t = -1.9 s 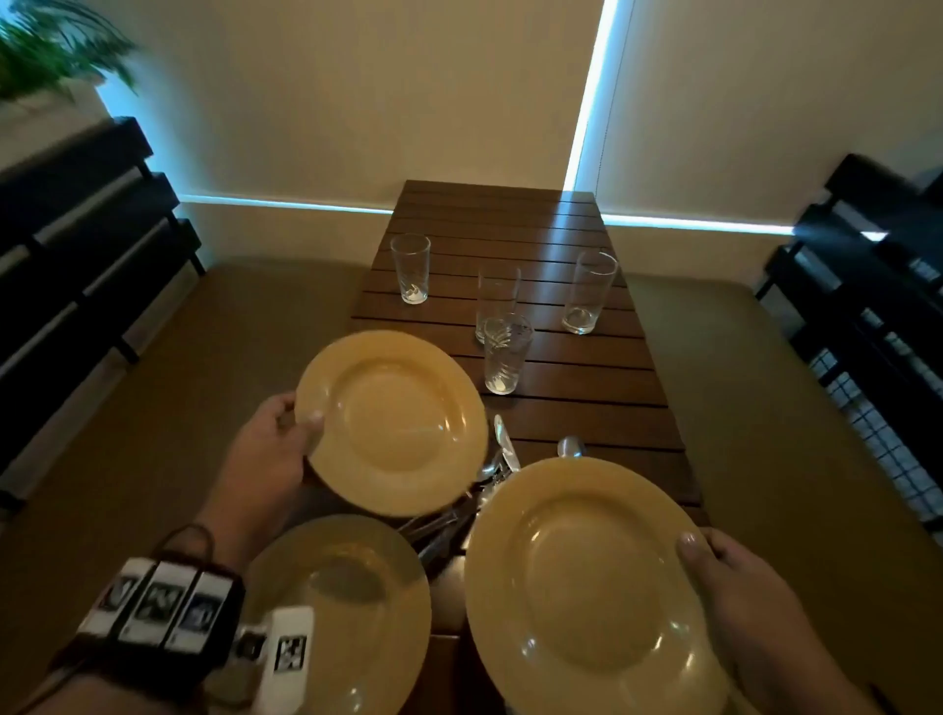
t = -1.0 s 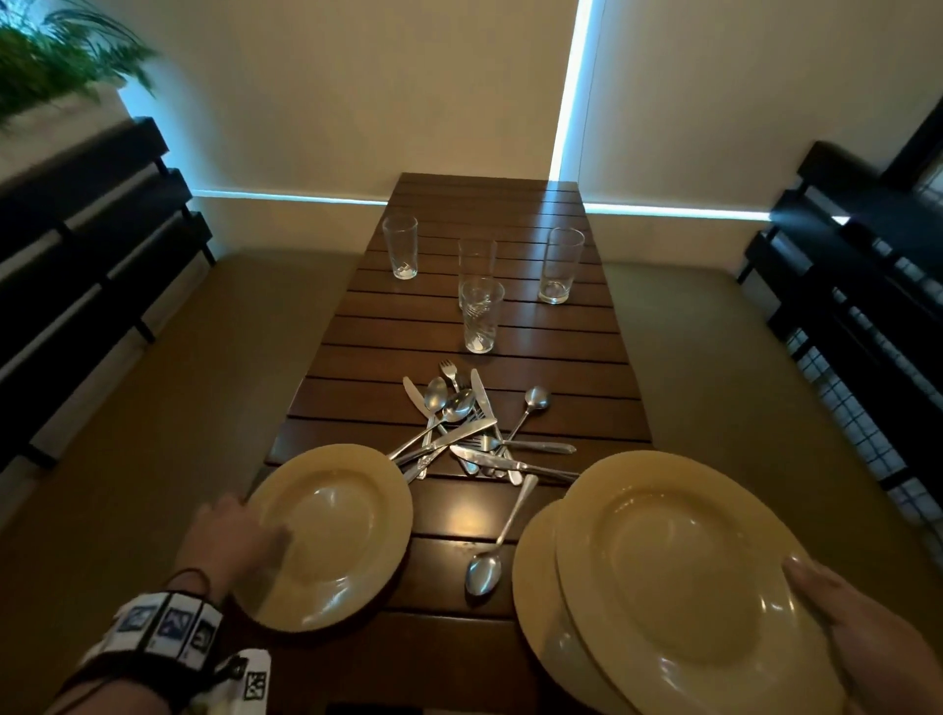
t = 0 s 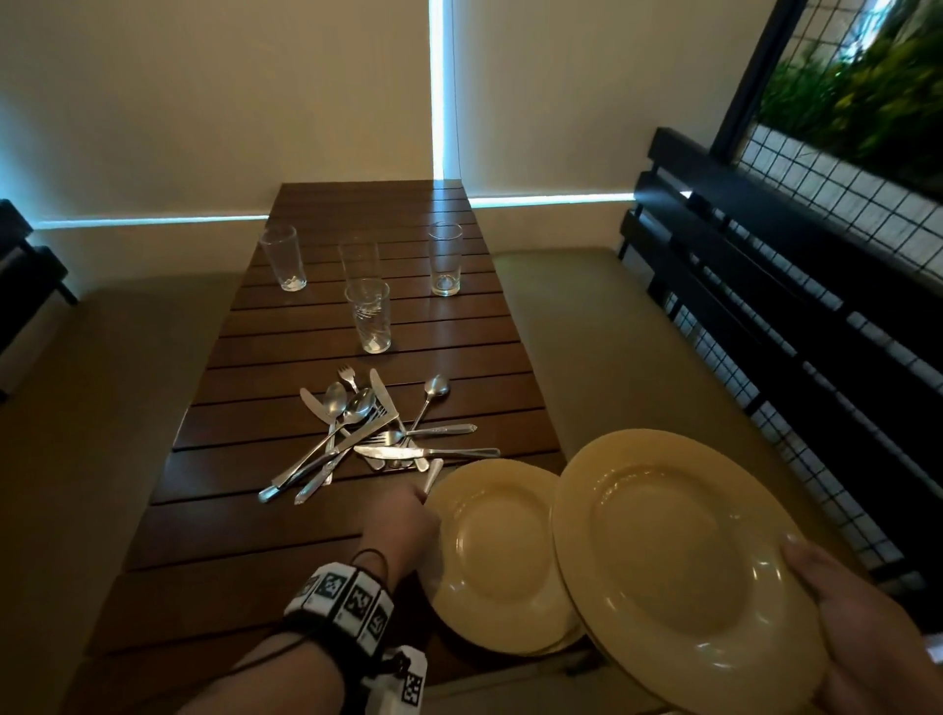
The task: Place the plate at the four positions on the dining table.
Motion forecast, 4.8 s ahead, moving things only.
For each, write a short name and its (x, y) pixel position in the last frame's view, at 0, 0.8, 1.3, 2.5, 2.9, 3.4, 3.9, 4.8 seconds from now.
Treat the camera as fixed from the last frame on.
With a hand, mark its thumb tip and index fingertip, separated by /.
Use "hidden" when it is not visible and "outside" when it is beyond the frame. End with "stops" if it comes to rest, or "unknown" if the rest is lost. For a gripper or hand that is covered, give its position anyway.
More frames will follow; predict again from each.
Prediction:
yellow plate: hidden (624, 553) hidden hidden hidden hidden (252, 382) (252, 382)

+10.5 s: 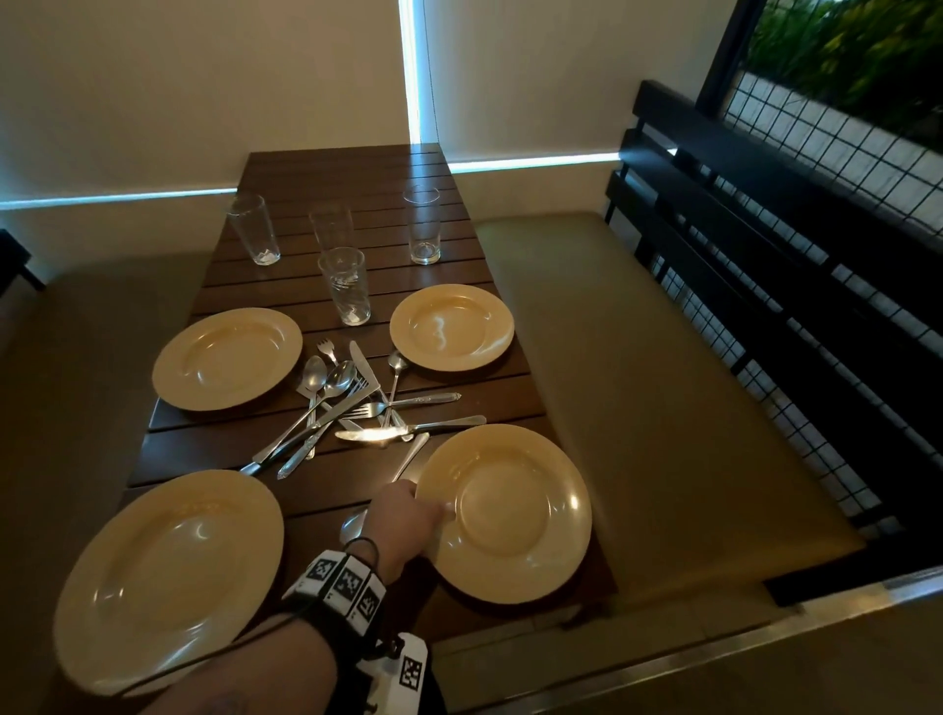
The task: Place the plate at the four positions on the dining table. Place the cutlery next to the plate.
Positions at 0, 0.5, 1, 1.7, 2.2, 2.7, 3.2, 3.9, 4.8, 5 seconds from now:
bunch of silver cutlery: (342, 405) (342, 405) (342, 405) (342, 405) (370, 371) (414, 369) (398, 399) (402, 370) (418, 369) (454, 369)

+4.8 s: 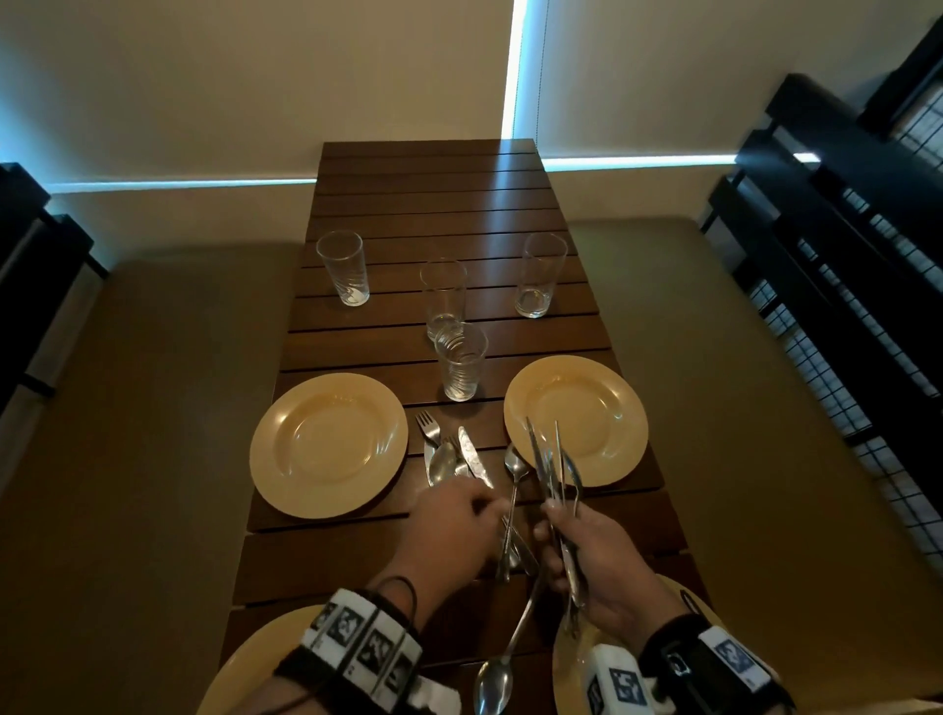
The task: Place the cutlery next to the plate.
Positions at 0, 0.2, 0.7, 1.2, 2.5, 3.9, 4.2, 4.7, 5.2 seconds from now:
bunch of silver cutlery: (561, 509) (613, 527) (670, 553) (688, 565) (594, 375) (718, 569) (719, 560) (712, 560) (612, 540)
left hand: (503, 497)/(505, 504) (433, 504)/(431, 505) (457, 490)/(447, 499) (456, 477)/(454, 495) (541, 436)/(600, 444) (493, 493)/(472, 516) (502, 492)/(483, 502) (463, 496)/(461, 508) (509, 524)/(502, 534)
right hand: (548, 502)/(534, 517) (586, 513)/(594, 535) (641, 547)/(627, 546) (662, 558)/(651, 564) (553, 402)/(547, 402) (686, 563)/(709, 607) (695, 556)/(696, 569) (691, 555)/(699, 584) (604, 519)/(590, 534)

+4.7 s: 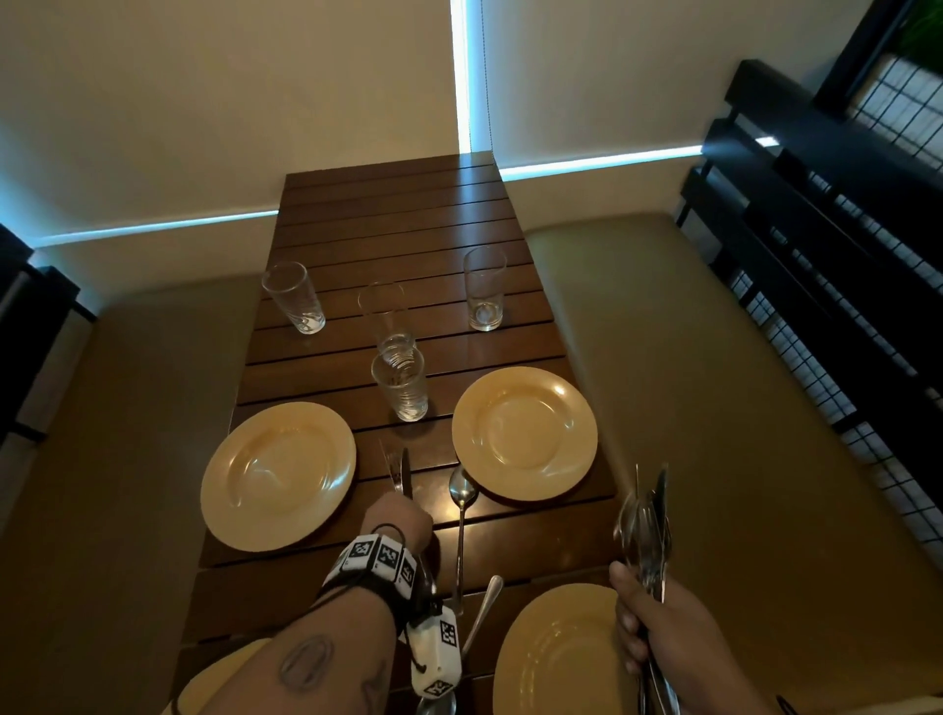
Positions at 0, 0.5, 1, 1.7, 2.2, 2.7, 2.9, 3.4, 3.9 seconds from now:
bunch of silver cutlery: (645, 572) (545, 557) (499, 549) (565, 532) (563, 540) (514, 504) (508, 472) (469, 406) (446, 411)
silver spoon: (461, 516) (461, 516) (461, 516) (461, 516) (431, 516) (521, 482) hidden hidden hidden
left hand: (409, 519)/(408, 532) (429, 549)/(421, 560) (499, 563)/(491, 567) (462, 533)/(453, 544) (428, 525)/(432, 526) (497, 502)/(506, 507) (443, 493)/(455, 474) (415, 468)/(464, 468) (408, 429)/(444, 420)
right hand: (609, 571)/(617, 600) (522, 539)/(512, 554) (499, 524)/(467, 543) (530, 530)/(534, 532) (527, 533)/(535, 543) (491, 481)/(470, 491) (469, 458)/(469, 477) (415, 395)/(422, 411) (347, 444)/(352, 438)

